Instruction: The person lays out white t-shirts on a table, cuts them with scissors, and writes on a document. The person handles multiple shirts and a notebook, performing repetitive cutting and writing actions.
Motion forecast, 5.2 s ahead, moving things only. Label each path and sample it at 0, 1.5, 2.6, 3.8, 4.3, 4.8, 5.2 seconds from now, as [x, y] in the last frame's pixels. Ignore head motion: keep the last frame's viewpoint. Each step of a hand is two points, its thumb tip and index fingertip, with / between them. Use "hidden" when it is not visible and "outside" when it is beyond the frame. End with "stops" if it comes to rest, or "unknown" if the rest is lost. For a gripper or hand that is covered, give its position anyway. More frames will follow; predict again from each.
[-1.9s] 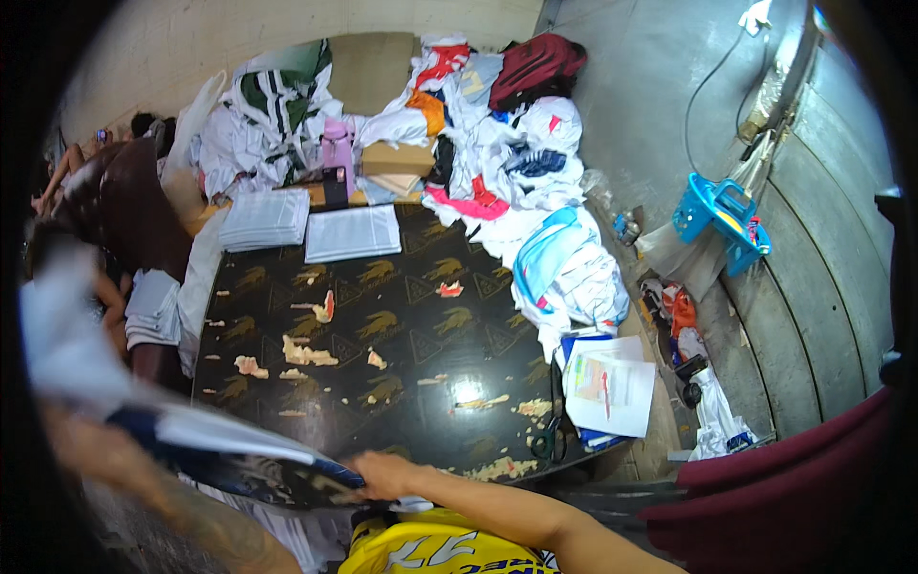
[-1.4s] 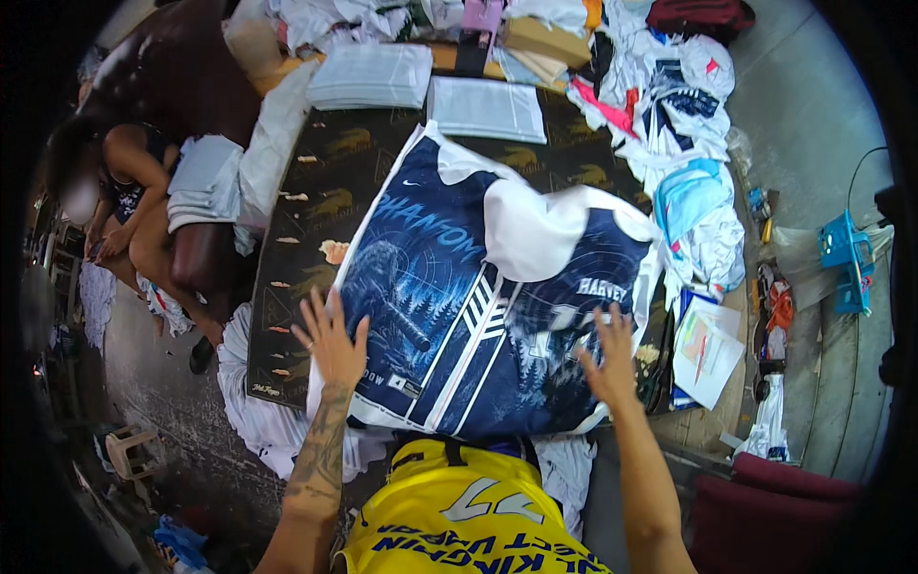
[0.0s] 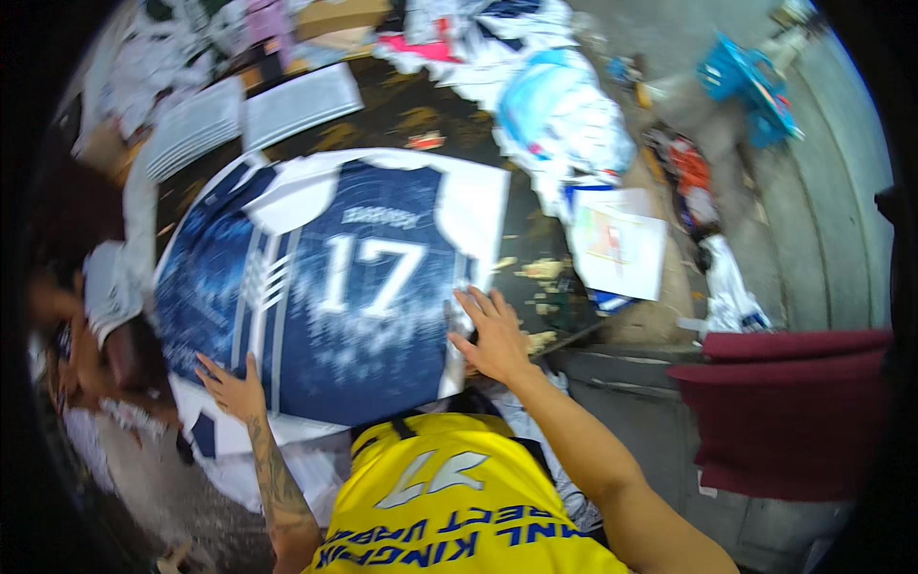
navy jersey panel printed HARVEY 17: [323, 294] [338, 260] [338, 260] [338, 260] [338, 260] [338, 260] [316, 294]
navy jersey panel printed JULIO JR. 14: [251, 442] hidden hidden hidden hidden hidden [269, 463]
left hand: [246, 352]/[197, 352] [574, 269]/[578, 249] [570, 262]/[577, 236] [567, 247]/[569, 228] [379, 325]/[367, 297] [313, 336]/[289, 315] [205, 430]/[178, 430]
right hand: [457, 336]/[462, 299] [588, 233]/[585, 233] [588, 233]/[587, 234] [602, 273]/[608, 289] [605, 283]/[612, 291] [612, 264]/[619, 272] [398, 387]/[385, 341]

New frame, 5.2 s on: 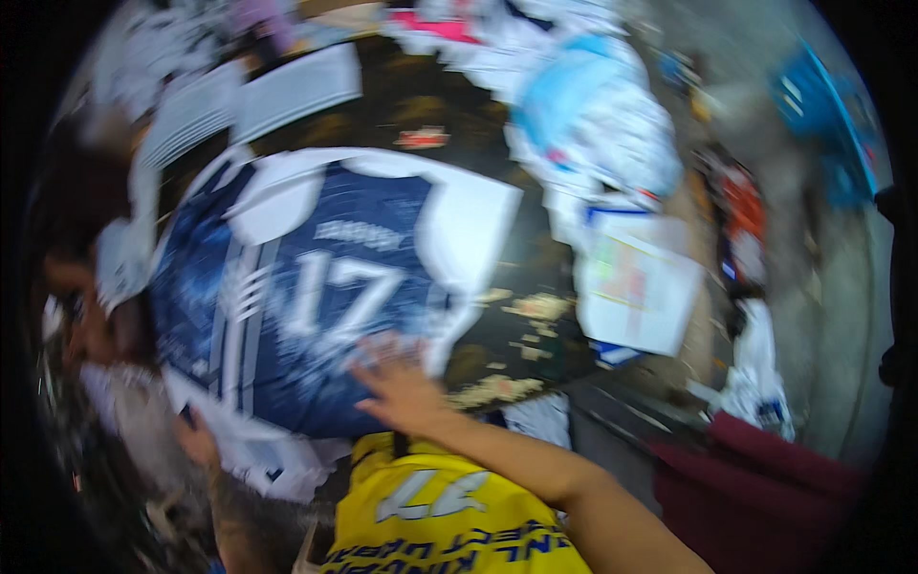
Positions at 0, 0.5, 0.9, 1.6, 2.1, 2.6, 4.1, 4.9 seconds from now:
navy jersey panel printed HARVEY 17: [301, 294] [306, 219] [324, 173] [301, 284] [305, 220] [321, 236] [330, 248] [318, 233]
navy jersey panel printed JULIO JR. 14: [251, 445] [295, 377] [287, 347] [249, 410] [240, 384] [247, 415] [252, 390] [234, 382]
large green-handled scissors: [578, 333] [578, 333] [578, 333] [578, 333] [578, 333] [604, 421] [424, 381] [283, 329]
left hand: [194, 410]/[170, 408] [195, 340]/[164, 347] [204, 260]/[175, 252] [209, 211]/[183, 209] [301, 378]/[272, 365] [456, 421]/[456, 415] [464, 436]/[461, 421] [445, 426]/[462, 408]
right hand: [363, 408]/[354, 362] [365, 368]/[371, 316] [407, 317]/[419, 272] [414, 308]/[441, 259] [536, 379]/[568, 346] [591, 434]/[603, 423] [445, 417]/[481, 396] [309, 372]/[352, 358]

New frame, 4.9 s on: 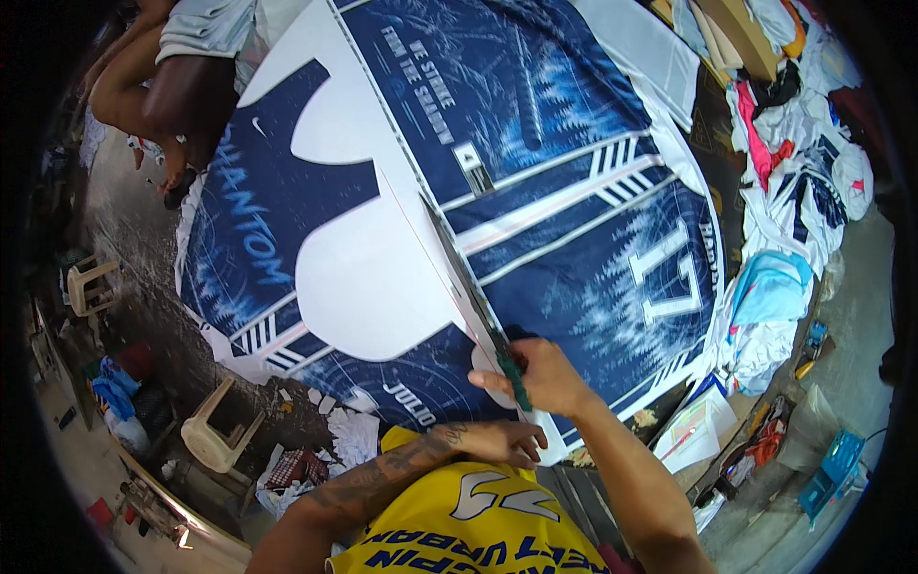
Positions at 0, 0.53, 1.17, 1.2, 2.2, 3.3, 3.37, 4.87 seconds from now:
navy jersey panel printed HARVEY 17: [552, 208] [559, 210] [536, 149] [527, 126] hidden hidden hidden hidden
navy jersey panel printed JULIO JR. 14: [308, 287] [299, 289] [283, 248] [271, 235] [499, 363] [551, 298] [541, 295] [501, 245]
large green-handled scissors: [488, 323] [427, 209] [348, 66] [343, 60] [641, 445] stops
white fabric offcut: hidden hidden hidden hidden hidden [383, 425] [371, 410] [276, 309]
left hand: [530, 468]/[538, 451] [533, 484]/[542, 471] [505, 388]/[497, 379] [446, 316]/[441, 314] [458, 390]/[469, 369] [336, 240]/[303, 185] [302, 265]/[273, 216] [494, 368]/[491, 318]
right hand: [469, 377]/[502, 372] [403, 277]/[463, 306] [323, 116]/[376, 161] [322, 109]/[373, 154] [589, 438]/[624, 430] [594, 392]/[635, 365] [550, 413]/[586, 383] [638, 444]/[639, 453]

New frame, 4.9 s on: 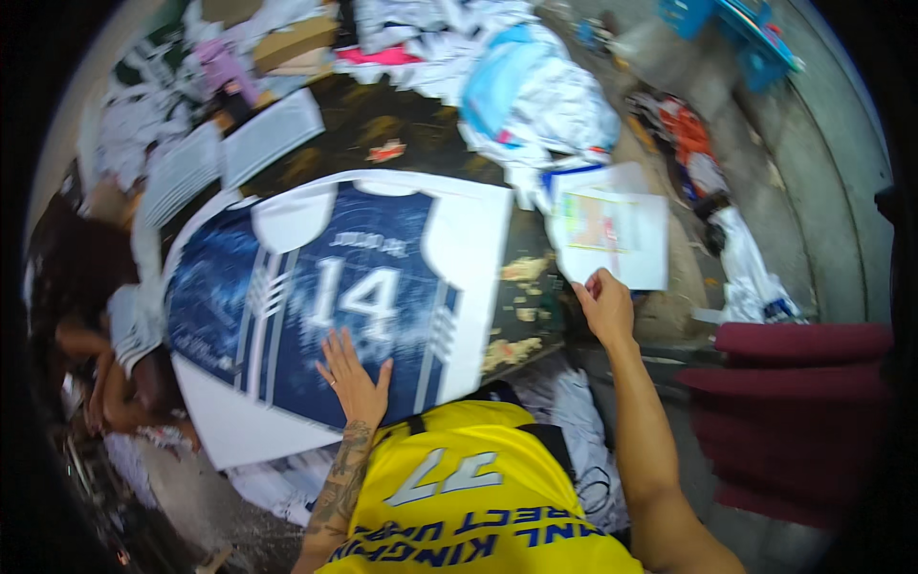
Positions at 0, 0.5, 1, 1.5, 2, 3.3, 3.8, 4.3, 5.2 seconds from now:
navy jersey panel printed JULIO JR. 14: [316, 301] [316, 301] [316, 301] [316, 301] [316, 301] [326, 315] [315, 315] [323, 245] [328, 267]
large green-handled scissors: [565, 298] [565, 298] [565, 298] [565, 298] [565, 298] [565, 298] [565, 298] [565, 298] [562, 410]
white fabric offcut: [237, 423] [237, 423] [237, 423] [237, 423] [237, 423] [255, 432] [234, 429] [254, 377] [269, 410]
left hand: [383, 360]/[340, 334] [542, 278]/[545, 246] [555, 264]/[561, 227] [550, 258]/[555, 226] [552, 257]/[556, 228] [240, 431]/[211, 435] [211, 349]/[181, 337] [205, 272]/[178, 267] [430, 419]/[429, 410]
right hand: [574, 288]/[590, 292] [604, 269]/[613, 269] [581, 226]/[579, 223] [580, 226]/[577, 225] [573, 226]/[570, 226] [408, 386]/[398, 338] [404, 361]/[414, 314] [430, 269]/[444, 218] [590, 442]/[589, 423]

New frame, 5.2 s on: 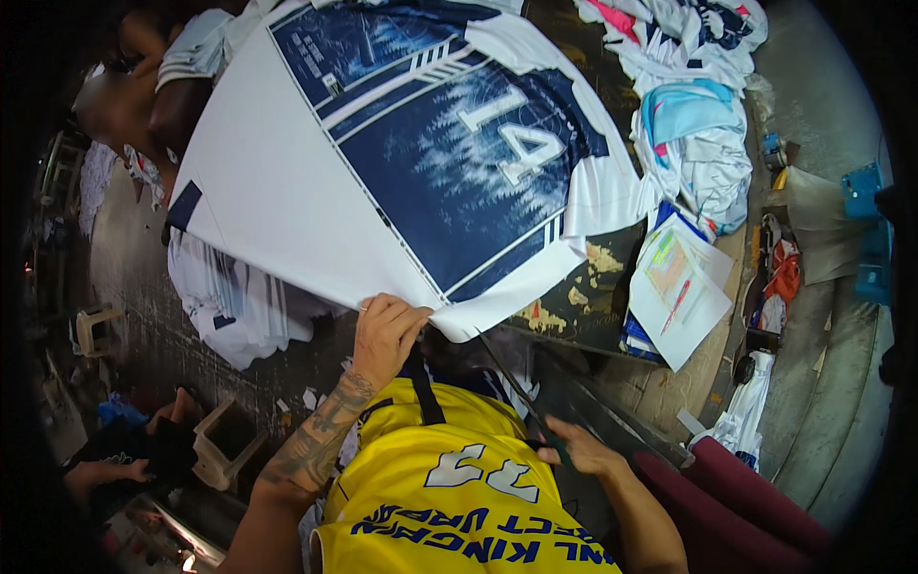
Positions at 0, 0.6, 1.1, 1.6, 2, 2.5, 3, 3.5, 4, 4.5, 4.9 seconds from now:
navy jersey panel printed JULIO JR. 14: [438, 122] [460, 150] [454, 151] [454, 137] [455, 128] [470, 147] [475, 162] [465, 146] [465, 146] [465, 146] [477, 160]
large green-handled scissors: [531, 409] [509, 381] [474, 349] [422, 278] [385, 226] [335, 158] [298, 102] [262, 43] [403, 164] [582, 217] [406, 351]
white fabric offcut: [280, 194] [301, 222] [292, 216] [282, 201] [277, 192] [268, 193] [272, 204] [251, 146] [229, 231] [200, 210] [240, 212]
left hand: [421, 326]/[428, 317] [428, 338]/[435, 330] [430, 341]/[438, 333] [431, 345]/[437, 332] [426, 357]/[427, 348] [420, 334]/[427, 338] [419, 309]/[426, 347] [264, 116]/[258, 117] [184, 234]/[192, 226] [263, 174]/[264, 158] [298, 237]/[311, 209]
right hand: [535, 456]/[540, 438] [507, 424]/[531, 419] [476, 397]/[502, 397] [419, 332]/[451, 339] [373, 271]/[417, 293] [320, 201]/[372, 225] [282, 134]/[319, 155] [253, 66]/[284, 84] [388, 208]/[404, 227] [554, 249]/[562, 272] [377, 372]/[370, 402]

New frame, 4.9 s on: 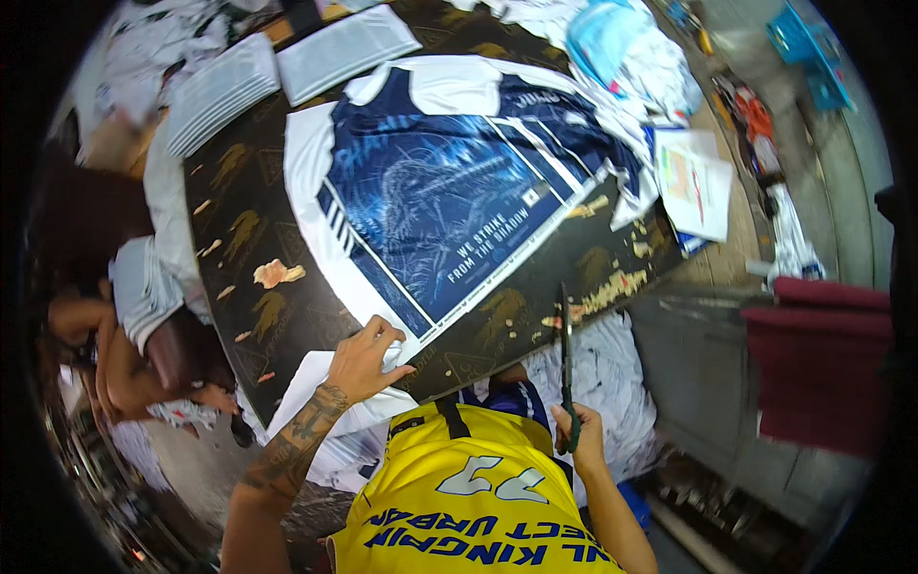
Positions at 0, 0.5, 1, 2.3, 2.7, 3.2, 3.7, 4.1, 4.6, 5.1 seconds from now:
navy jersey panel printed JULIO JR. 14: [459, 187] [451, 194] [442, 195] [436, 199] [437, 200] [433, 209] [430, 215] [429, 217] [430, 224] [427, 225]
large green-handled scissors: [567, 380] [479, 435] [417, 432] [425, 408] [434, 399] [452, 378] [468, 363] [483, 346] [498, 332] [512, 315]
left hand: [410, 370]/[399, 343] [425, 379]/[434, 369] [423, 386]/[442, 377] [414, 388]/[436, 380] [414, 391]/[435, 380] [404, 392]/[430, 383] [406, 396]/[419, 387] [404, 401]/[422, 390] stops
right hand: [552, 409]/[561, 430] [454, 459]/[454, 477] [377, 451]/[388, 460] [386, 415]/[389, 434] [393, 406]/[403, 425] [410, 387]/[409, 410] [427, 367]/[426, 393] [441, 349]/[440, 380] [453, 333]/[455, 371] [472, 317]/[469, 350]

